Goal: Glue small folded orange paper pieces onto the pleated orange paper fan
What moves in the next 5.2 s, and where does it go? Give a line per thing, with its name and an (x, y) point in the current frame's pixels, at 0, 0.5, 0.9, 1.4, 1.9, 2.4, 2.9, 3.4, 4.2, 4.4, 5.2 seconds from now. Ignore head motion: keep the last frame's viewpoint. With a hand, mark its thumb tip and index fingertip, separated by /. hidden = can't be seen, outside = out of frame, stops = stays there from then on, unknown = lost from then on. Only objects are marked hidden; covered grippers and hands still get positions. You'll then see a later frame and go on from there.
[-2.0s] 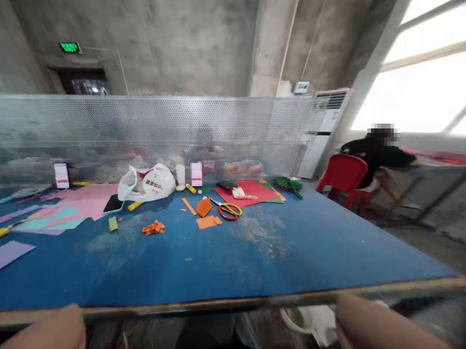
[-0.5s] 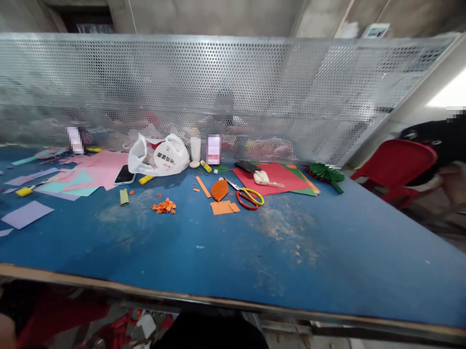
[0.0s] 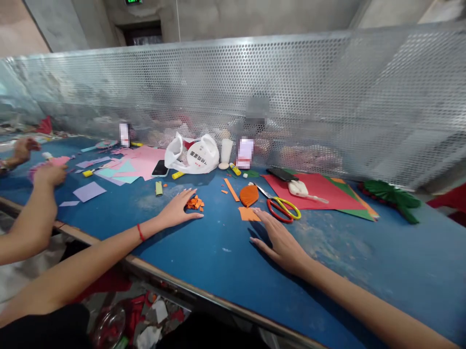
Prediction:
pile of small folded orange paper pieces: (195, 204) (212, 212) (239, 224) (245, 233) (241, 233) (232, 237) hidden hidden hidden hidden (308, 236)
small orange paper piece: (266, 215) (266, 215) (266, 215) (266, 215) (266, 215) (266, 215) (266, 215) (266, 215) (266, 215) (266, 215) (253, 249)
left hand: (204, 215)/(199, 190) (218, 215)/(223, 213) (252, 234)/(254, 226) (243, 208)/(256, 206) (242, 208)/(254, 200) (244, 207)/(255, 207) (245, 207)/(253, 216) (245, 213)/(249, 220) (246, 223)/(253, 218) (249, 235)/(258, 223) (247, 231)/(256, 226)
right hand: (253, 239)/(253, 210) (249, 235)/(249, 209) (253, 225)/(253, 204) (268, 213)/(257, 206) (238, 245)/(229, 225) (240, 252)/(228, 241) (241, 253)/(234, 245) (246, 243)/(236, 238) (292, 238)/(278, 231) (303, 232)/(293, 227) (264, 252)/(255, 250)

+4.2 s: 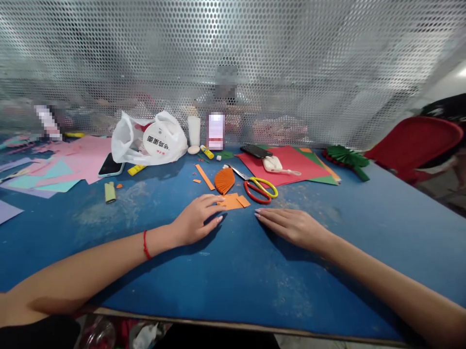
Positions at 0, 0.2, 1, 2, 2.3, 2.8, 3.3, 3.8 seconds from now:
small orange paper piece: (243, 202) (243, 202) (231, 251) (236, 254) stops
left hand: (221, 220)/(229, 211) (226, 232)/(235, 215) (222, 230)/(233, 220) (219, 263)/(229, 255) (220, 268)/(230, 258) (223, 268)/(230, 261) (223, 282)/(235, 256) (225, 279)/(236, 254)
right hand: (272, 223)/(257, 218) (282, 214)/(271, 210) (244, 253)/(233, 253) (247, 255)/(242, 258) (244, 255)/(241, 258) (240, 251)/(241, 255) (240, 250)/(241, 249) (241, 249)/(242, 250)

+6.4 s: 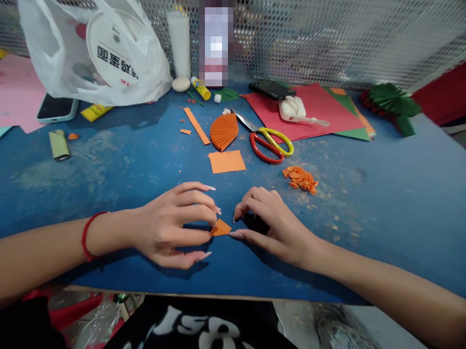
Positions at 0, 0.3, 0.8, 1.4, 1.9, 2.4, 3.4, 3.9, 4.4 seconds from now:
small orange paper piece: (221, 229) (219, 231) (207, 227) (191, 195) (191, 194) (202, 199) (206, 201) (207, 205) (208, 206)
scissors with red and yellow handles: (264, 139) (264, 139) (264, 139) (259, 139) (260, 141) (312, 193) (256, 231) stops
left hand: (204, 250)/(206, 243) (205, 227)/(196, 229) (218, 249)/(205, 238) (205, 201)/(205, 201) (204, 206)/(196, 208) (209, 212)/(214, 201) (212, 222)/(204, 218) (210, 218)/(208, 218) (209, 220)/(207, 220)
right hand: (232, 233)/(236, 220) (221, 237)/(223, 219) (210, 234)/(216, 226) (257, 138)/(268, 137) (263, 146)/(273, 145) (303, 219)/(276, 205) (252, 273)/(247, 242) (263, 267)/(244, 223) (259, 270)/(244, 227)

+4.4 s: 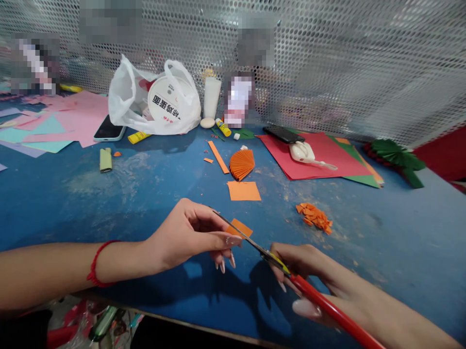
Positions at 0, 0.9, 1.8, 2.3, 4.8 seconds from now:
small orange paper piece: (240, 230) (238, 226) (236, 223) (236, 224) (234, 240)
scissors with red and yellow handles: (279, 265) (279, 262) (279, 258) (280, 258) (271, 257)
left hand: (241, 243)/(239, 242) (242, 239)/(240, 238) (238, 235)/(237, 234) (238, 235)/(240, 233) (238, 250)/(242, 249)
right hand: (285, 303)/(263, 257) (281, 291)/(266, 264) (278, 283)/(270, 263) (274, 286)/(294, 291) (267, 183)/(271, 182)

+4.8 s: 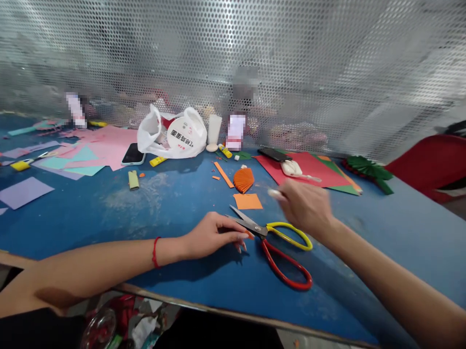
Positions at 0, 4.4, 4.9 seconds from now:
small orange paper piece: (248, 234) (246, 219) (246, 219)
white earbud: (275, 194) (258, 190) (258, 190)
left hand: (252, 239)/(254, 242) (242, 221)/(247, 224) (242, 221)/(246, 226)

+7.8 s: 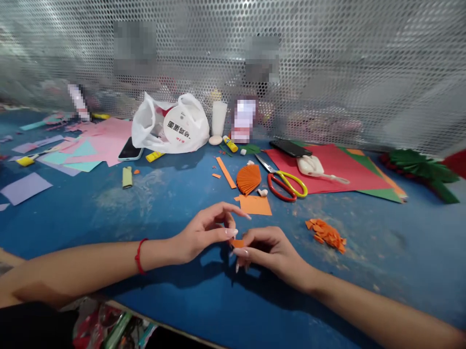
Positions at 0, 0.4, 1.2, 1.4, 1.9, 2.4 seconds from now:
left hand: (239, 232)/(245, 220) (247, 232)/(234, 243) (243, 232)/(229, 244) stops
right hand: (238, 250)/(242, 257) (238, 253)/(247, 252) (242, 243)/(239, 245) (242, 241)/(239, 244) stops

